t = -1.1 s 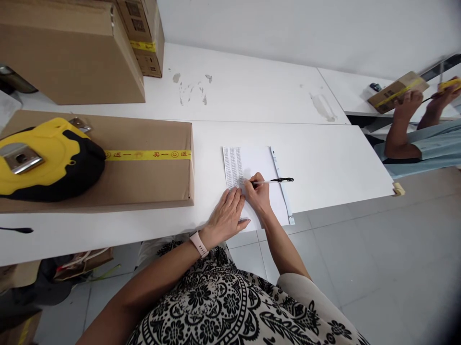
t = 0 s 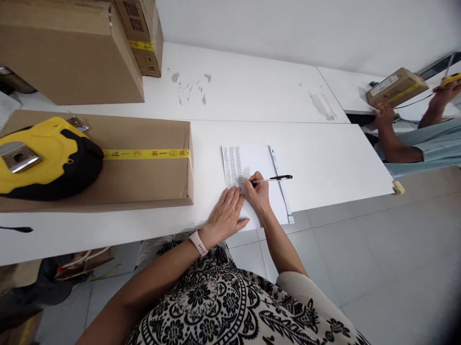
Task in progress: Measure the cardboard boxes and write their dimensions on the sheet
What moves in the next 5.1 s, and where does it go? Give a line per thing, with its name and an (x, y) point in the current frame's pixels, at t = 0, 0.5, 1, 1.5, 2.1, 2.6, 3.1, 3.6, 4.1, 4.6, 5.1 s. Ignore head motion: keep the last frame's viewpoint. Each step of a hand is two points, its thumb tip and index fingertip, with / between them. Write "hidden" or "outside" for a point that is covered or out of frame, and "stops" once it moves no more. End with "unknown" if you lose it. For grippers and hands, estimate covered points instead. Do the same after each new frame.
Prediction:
black pen: (271, 179) (271, 179) (273, 179) (273, 179) (235, 178) stops
yellow and black tape measure: (48, 159) (48, 159) (48, 159) (48, 159) (48, 159) outside outside outside (161, 155) (161, 154) (158, 157)
cardboard box with yellow tape stripe: (110, 163) (110, 163) (110, 163) (110, 163) (110, 163) (110, 163) (122, 179) (135, 190) (116, 186) stops
left hand: (249, 219)/(243, 194) (249, 218)/(243, 195) (249, 218)/(243, 194) (249, 218)/(243, 195) (98, 219)/outside (5, 216)/outside unknown
right hand: (246, 181)/(251, 185) (246, 181)/(251, 186) (247, 181)/(252, 185) (248, 179)/(253, 184) (253, 175)/(253, 161) (192, 203)/(200, 177) (185, 206)/(191, 174) (200, 186)/(201, 162) (205, 183)/(208, 159) (194, 144)/(183, 133) (184, 151)/(164, 143)

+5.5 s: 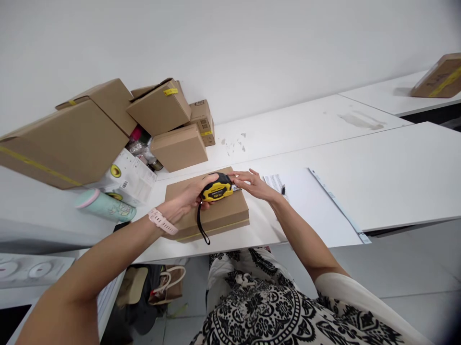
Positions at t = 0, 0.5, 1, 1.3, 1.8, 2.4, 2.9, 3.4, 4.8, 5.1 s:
yellow and black tape measure: (217, 188) (132, 209) (134, 207) (133, 207) (131, 208) (201, 291) (237, 299) (229, 271) (141, 276) (147, 256)
left hand: (220, 173)/(222, 185) (126, 201)/(133, 206) (126, 201)/(134, 205) (127, 200)/(132, 203) (125, 202)/(130, 206) (186, 301)/(211, 270) (233, 314)/(247, 275) (224, 278)/(237, 244) (134, 286)/(136, 242) (135, 267)/(141, 240)

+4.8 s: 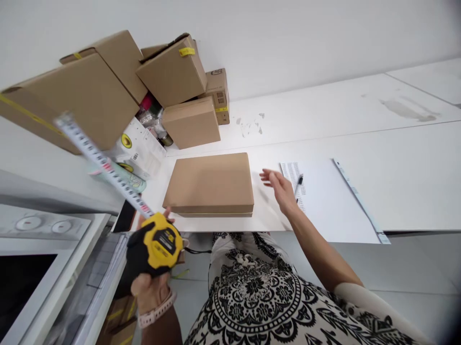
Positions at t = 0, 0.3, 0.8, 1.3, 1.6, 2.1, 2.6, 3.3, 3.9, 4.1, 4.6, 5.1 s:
black pen: (297, 188) (297, 188) (297, 188) (297, 188) (297, 188) (297, 188) (297, 188) (297, 188) (314, 183) (368, 166) (343, 182) (343, 183)
yellow and black tape measure: (154, 246) (159, 227) (149, 216) (222, 206) (224, 203) (229, 216) (230, 215) (216, 182) (200, 151) (195, 153) stops
cardboard box with yellow tape stripe: (210, 184) (212, 185) (215, 176) (226, 159) stops
left hand: (149, 255)/(149, 213) (148, 237)/(153, 212) (147, 228)/(137, 201) (217, 199)/(232, 193) (219, 194)/(234, 192) (225, 207)/(238, 195) (227, 209)/(241, 199) (244, 209)/(216, 151) (227, 153)/(213, 128) (287, 207)/(294, 193) (312, 231)/(304, 202) (314, 230)/(303, 202)
right hand: (270, 172)/(262, 171) (254, 210)/(252, 195) (252, 171)/(257, 156) (252, 136)/(250, 130) (238, 123)/(234, 127) (229, 135)/(232, 138) (228, 134)/(232, 138) (317, 171)/(310, 173) (308, 177)/(300, 174) (336, 179)/(333, 174) (312, 187)/(317, 190) (310, 189)/(318, 195)

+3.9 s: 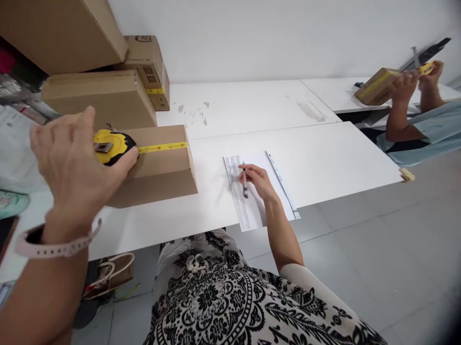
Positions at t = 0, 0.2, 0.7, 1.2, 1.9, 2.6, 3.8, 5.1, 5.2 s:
black pen: (244, 180) (280, 164) (267, 177) stops
left hand: (143, 153)/(112, 116) (222, 208)/(227, 194) (251, 220)/(245, 194) (252, 219)/(244, 194) stops
right hand: (245, 171)/(239, 168) (264, 172)/(263, 168) (249, 180)/(254, 182) (248, 182)/(255, 187) stops

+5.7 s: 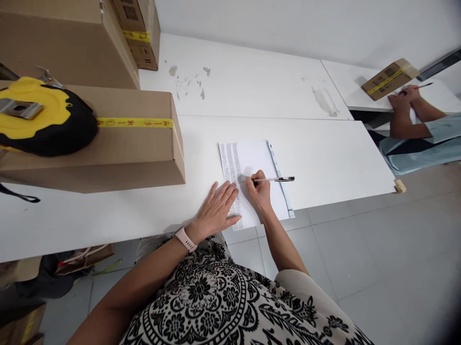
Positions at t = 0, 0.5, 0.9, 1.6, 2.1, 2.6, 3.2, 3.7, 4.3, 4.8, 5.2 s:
black pen: (271, 179) (277, 182) (238, 190) stops
yellow and black tape measure: (45, 118) (45, 118) (45, 118) outside outside (95, 166) (154, 168) (101, 168) outside outside outside
cardboard box with yellow tape stripe: (102, 139) (102, 139) (102, 139) (102, 139) (113, 176) (117, 188) stops
left hand: (240, 215)/(239, 190) (241, 215)/(238, 191) (159, 187)/(142, 169) unknown
right hand: (246, 177)/(252, 183) (249, 174)/(253, 181) (251, 177)/(247, 162) (203, 190)/(203, 171) (176, 191)/(182, 161) (193, 196)/(204, 168) (190, 186)/(176, 159) (175, 172)/(166, 168) (171, 174)/(165, 165) stops

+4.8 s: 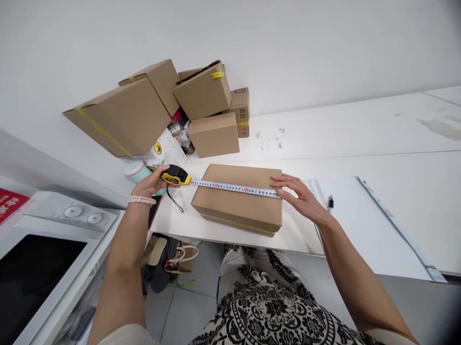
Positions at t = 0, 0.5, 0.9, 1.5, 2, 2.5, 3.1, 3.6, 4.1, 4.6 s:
yellow and black tape measure: (176, 176) (174, 178) (162, 204) (198, 266) (209, 279) (216, 278) (231, 235) (224, 235) (181, 199) (171, 194)
left hand: (173, 166)/(175, 171) (172, 167)/(175, 171) (145, 197)/(159, 189) (179, 260)/(194, 252) (191, 275)/(202, 255) (197, 272)/(210, 257) (217, 229)/(225, 219) (205, 230)/(217, 222) (164, 200)/(176, 190) (145, 194)/(160, 180)
right hand: (278, 192)/(271, 186) (278, 190)/(270, 185) (265, 226)/(271, 197) (283, 157)/(275, 152) (257, 157)/(256, 159) (256, 160)/(258, 162) (257, 159)/(257, 162) (268, 151)/(263, 153) (272, 208)/(270, 194) (276, 193)/(285, 170)

